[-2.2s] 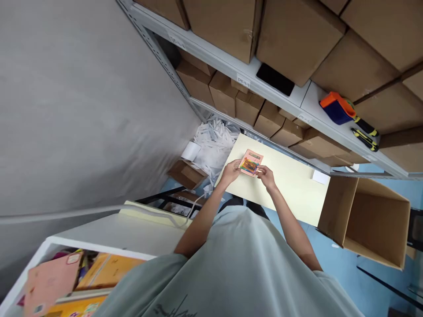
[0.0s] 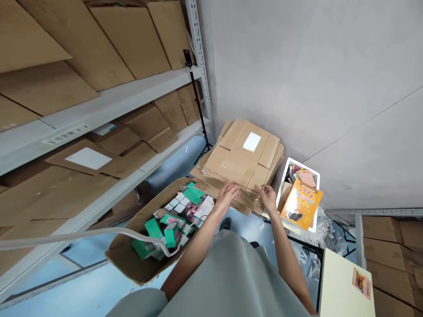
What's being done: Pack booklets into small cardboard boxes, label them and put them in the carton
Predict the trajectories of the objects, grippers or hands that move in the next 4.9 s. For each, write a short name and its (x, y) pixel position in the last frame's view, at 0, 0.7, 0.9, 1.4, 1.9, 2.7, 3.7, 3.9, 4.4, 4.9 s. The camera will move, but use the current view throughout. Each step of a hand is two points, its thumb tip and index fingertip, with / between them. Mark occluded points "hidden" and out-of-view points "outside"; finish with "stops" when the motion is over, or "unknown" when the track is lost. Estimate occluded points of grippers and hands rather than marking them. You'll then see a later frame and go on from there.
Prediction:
small cardboard box with white label: (243, 153) (239, 156) (247, 155) (342, 225) outside outside outside outside outside outside
left hand: (237, 186)/(234, 183) (232, 178)/(230, 178) (236, 176)/(236, 174) (318, 224)/(312, 216) outside outside outside outside outside outside
right hand: (259, 185)/(261, 186) (256, 187)/(259, 189) (264, 200)/(266, 205) outside outside outside outside outside outside outside

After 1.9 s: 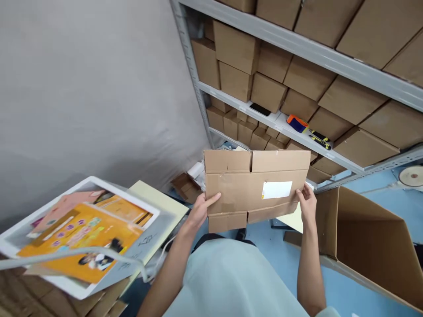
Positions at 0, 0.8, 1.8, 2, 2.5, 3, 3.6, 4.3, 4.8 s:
small cardboard box with white label: (254, 188) (268, 168) (273, 170) (271, 172) (273, 174) (272, 174) (268, 174) (262, 176) (266, 182)
left hand: (220, 193)/(220, 189) (247, 160)/(248, 155) (252, 167)/(256, 158) (252, 172)/(257, 161) (261, 182)/(261, 172) (256, 173)/(263, 164) (255, 168)/(255, 169) (249, 169)/(247, 169) (254, 171)/(253, 171)
right hand: (298, 190)/(301, 183) (282, 186)/(283, 187) (289, 182)/(290, 180) (285, 182)/(288, 177) (279, 188)/(281, 183) (287, 185)/(290, 175) (284, 178)/(286, 176) (274, 181)/(275, 177) (290, 189)/(291, 189)

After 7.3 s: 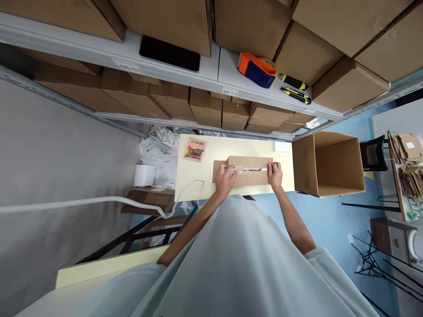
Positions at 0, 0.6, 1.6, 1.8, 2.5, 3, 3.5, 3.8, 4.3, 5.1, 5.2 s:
orange and blue tape dispenser: (257, 70) (257, 70) (257, 70) (257, 70) (251, 65) (254, 118) (274, 162) (266, 177) (269, 193) (276, 184) (274, 176)
left hand: (237, 170)/(235, 167) (237, 170)/(234, 167) (236, 170)/(234, 167) (237, 170)/(235, 167) (261, 95)/(262, 87) (249, 147)/(246, 140) (256, 192)/(257, 182) (249, 201)/(245, 178) (248, 211)/(252, 213) (216, 184)/(214, 186) (220, 176)/(218, 179)
right hand: (270, 165)/(268, 165) (271, 164)/(268, 163) (271, 164)/(267, 163) (270, 165)/(268, 164) (261, 78)/(262, 69) (257, 135)/(254, 130) (264, 188)/(255, 176) (267, 197)/(266, 192) (275, 208)/(277, 207) (275, 194)/(285, 193) (273, 185)/(283, 185)

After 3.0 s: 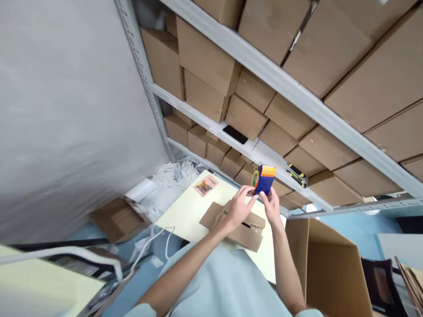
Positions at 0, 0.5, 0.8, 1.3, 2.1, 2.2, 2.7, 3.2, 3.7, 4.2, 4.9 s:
small cardboard box with white label: (241, 225) (241, 225) (241, 225) (241, 225) (241, 225) (241, 225) (241, 225) (241, 225) (241, 225) (241, 225) (257, 235)
orange and blue tape dispenser: (264, 180) (267, 213) (258, 220) (255, 238) (263, 243) (263, 235) (256, 223) (253, 226) (254, 228) (256, 231) (287, 252)
left hand: (255, 194)/(255, 189) (249, 222)/(253, 214) (248, 213)/(250, 202) (240, 229)/(241, 234) (218, 214)/(214, 217) (223, 211)/(219, 214) (224, 206)/(219, 210) (224, 210)/(219, 214) (224, 213)/(223, 214) (232, 216)/(232, 215) (253, 240)/(253, 214)
right hand: (263, 189)/(262, 186) (255, 223)/(251, 217) (254, 238)/(254, 233) (256, 256)/(258, 255) (259, 247)/(268, 254) (260, 237)/(269, 245) (253, 223)/(260, 231) (250, 224)/(258, 233) (251, 228)/(259, 236) (254, 232)/(261, 241) (288, 252)/(294, 263)

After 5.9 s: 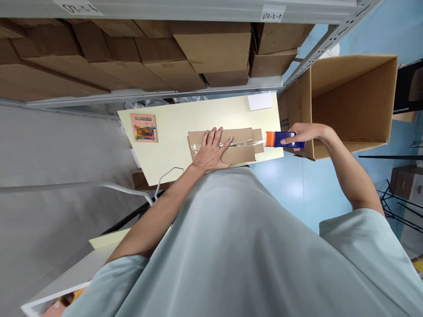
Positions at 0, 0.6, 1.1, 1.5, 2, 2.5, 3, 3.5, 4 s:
small cardboard box with white label: (228, 147) (228, 146) (228, 146) (226, 145) (207, 147) stops
orange and blue tape dispenser: (285, 140) (277, 137) (274, 140) (272, 132) (209, 43) outside outside stops
left hand: (234, 164)/(232, 137) (234, 164)/(235, 140) (235, 163)/(234, 139) (233, 163)/(235, 139) (209, 128)/(184, 83) (149, 71)/(112, 8) (175, 162)/(159, 149) (196, 148)/(176, 146) (194, 147)/(164, 137)
right hand: (280, 146)/(293, 147) (271, 143)/(279, 139) (266, 146)/(277, 145) (265, 137)/(271, 137) (206, 65)/(207, 49) outside (237, 123)/(239, 107) (221, 138)/(237, 128) (216, 139)/(234, 123)

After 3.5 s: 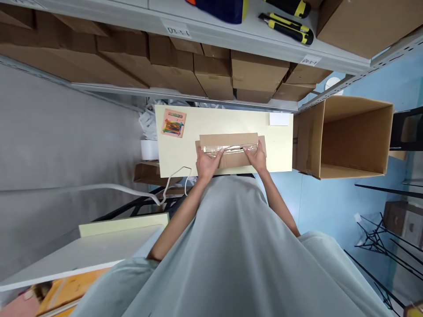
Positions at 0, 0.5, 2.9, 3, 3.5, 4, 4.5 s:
small cardboard box with white label: (229, 151) (230, 149) (227, 140) (227, 137) (220, 135) (224, 135) (225, 138)
left hand: (222, 149)/(203, 144) (223, 147)/(198, 135) (188, 128)/(195, 130) (186, 135)/(190, 133) (175, 145)/(171, 135) (192, 139)/(197, 140) (206, 164)/(204, 160)

